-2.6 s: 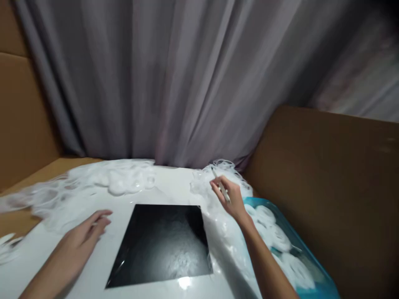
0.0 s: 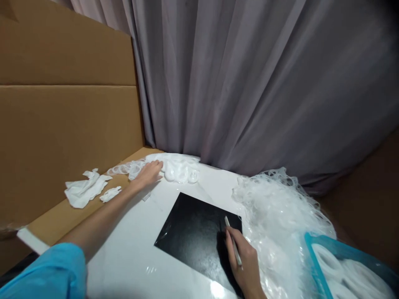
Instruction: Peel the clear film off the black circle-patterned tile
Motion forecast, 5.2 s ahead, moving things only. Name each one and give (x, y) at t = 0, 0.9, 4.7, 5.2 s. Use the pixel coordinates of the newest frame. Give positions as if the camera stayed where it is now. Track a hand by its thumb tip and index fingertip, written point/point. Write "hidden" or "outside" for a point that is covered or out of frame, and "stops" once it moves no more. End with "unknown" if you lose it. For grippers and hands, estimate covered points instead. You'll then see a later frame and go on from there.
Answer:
white craft knife: (234, 243) (236, 245) (300, 255) (250, 207)
translucent ring-patterned sheet with clear film: (132, 170) (140, 163) (192, 251) (199, 227)
left hand: (165, 175)/(165, 169) (132, 143)/(130, 145) unknown
right hand: (229, 238)/(224, 231) (230, 240)/(226, 231) (261, 226)/(276, 256) (239, 202)/(237, 204)

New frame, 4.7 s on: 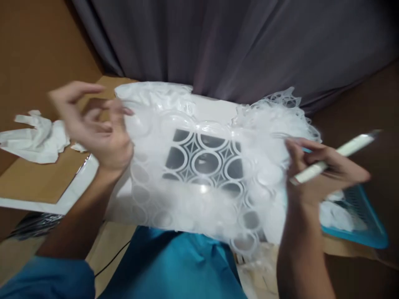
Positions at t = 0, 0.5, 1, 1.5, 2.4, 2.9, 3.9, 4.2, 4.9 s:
white craft knife: (334, 158) (250, 132) (247, 131) (279, 206) (251, 223) (250, 225) (244, 229) (253, 222) (238, 232)
translucent ring-patterned sheet with clear film: (203, 176) (199, 159) (198, 161) (201, 159) stops
right hand: (285, 141)/(295, 164) (240, 130)/(236, 133) (238, 133)/(236, 134) (280, 200)/(255, 184) (240, 209)/(236, 207) (240, 211)/(234, 207) (239, 209)/(231, 198) (241, 205)/(236, 198) (235, 209)/(226, 203)

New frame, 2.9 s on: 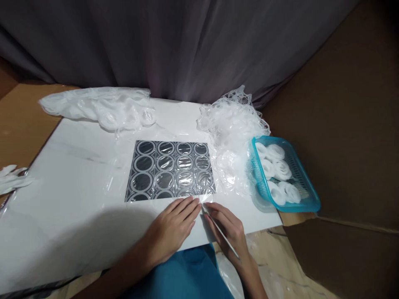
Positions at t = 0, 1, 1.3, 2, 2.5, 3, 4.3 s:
white craft knife: (220, 230) (216, 235) (223, 227) (211, 240) (244, 200) (223, 203) (241, 191)
left hand: (194, 219)/(206, 205) (189, 218)/(205, 206) (186, 219)/(204, 206) (188, 220)/(204, 206) (188, 219)/(205, 206) (193, 207)/(207, 193) (196, 204)/(206, 188)
right hand: (211, 218)/(204, 216) (210, 214)/(201, 206) (211, 211)/(206, 205) (206, 216)/(198, 212) (243, 186)/(235, 177) (212, 191)/(210, 193) (228, 177)/(224, 169)

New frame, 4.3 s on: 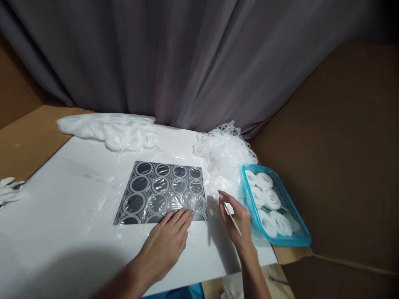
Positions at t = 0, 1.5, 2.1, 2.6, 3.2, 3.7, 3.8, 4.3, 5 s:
white craft knife: (232, 218) (212, 230) (213, 233) (213, 233) (241, 210) (212, 204) (213, 204) (214, 207) (206, 213)
left hand: (188, 231)/(199, 213) (189, 231)/(196, 213) (189, 231)/(197, 213) (189, 231)/(197, 212) (191, 224)/(199, 207) (192, 211)/(200, 194) stops
right hand: (220, 203)/(216, 195) (199, 218)/(196, 219) (203, 219)/(196, 219) (209, 212)/(200, 205) (229, 193)/(229, 196) (202, 197)/(200, 199) (202, 198)/(200, 200) (202, 198)/(199, 199) (202, 195)/(195, 193)

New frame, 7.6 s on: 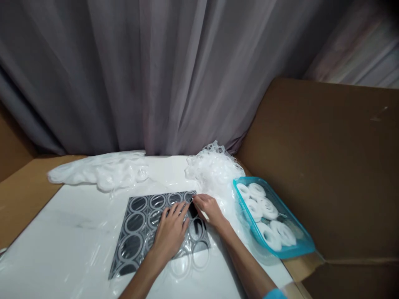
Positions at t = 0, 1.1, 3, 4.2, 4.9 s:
white craft knife: (201, 211) (202, 183) (196, 202) (200, 187) (229, 247)
left hand: (187, 217)/(191, 204) (182, 199)/(184, 187) (184, 202)/(189, 190) (184, 202)/(189, 190) (176, 220)/(180, 205)
right hand: (194, 202)/(194, 203) (193, 184)/(192, 186) (186, 195)/(184, 194) (194, 182)/(191, 180) (208, 234)/(207, 236)

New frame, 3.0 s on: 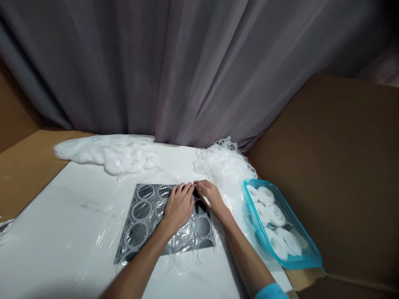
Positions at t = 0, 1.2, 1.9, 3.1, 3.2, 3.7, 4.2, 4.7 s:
white craft knife: (204, 198) (210, 183) (241, 252) outside (218, 285) (229, 258) (206, 259) (208, 261)
left hand: (192, 196)/(198, 185) (192, 196)/(199, 185) (186, 216)/(190, 200) outside/(184, 278) outside/(185, 277) (178, 293)/(188, 263) (180, 274)/(189, 245) (179, 272)/(188, 243)
right hand: (195, 189)/(193, 187) (204, 177)/(201, 174) (219, 234)/(217, 236) (196, 264)/(189, 269) (207, 251)/(202, 253) (212, 237)/(210, 237) (191, 249)/(188, 250) (190, 249)/(185, 251)

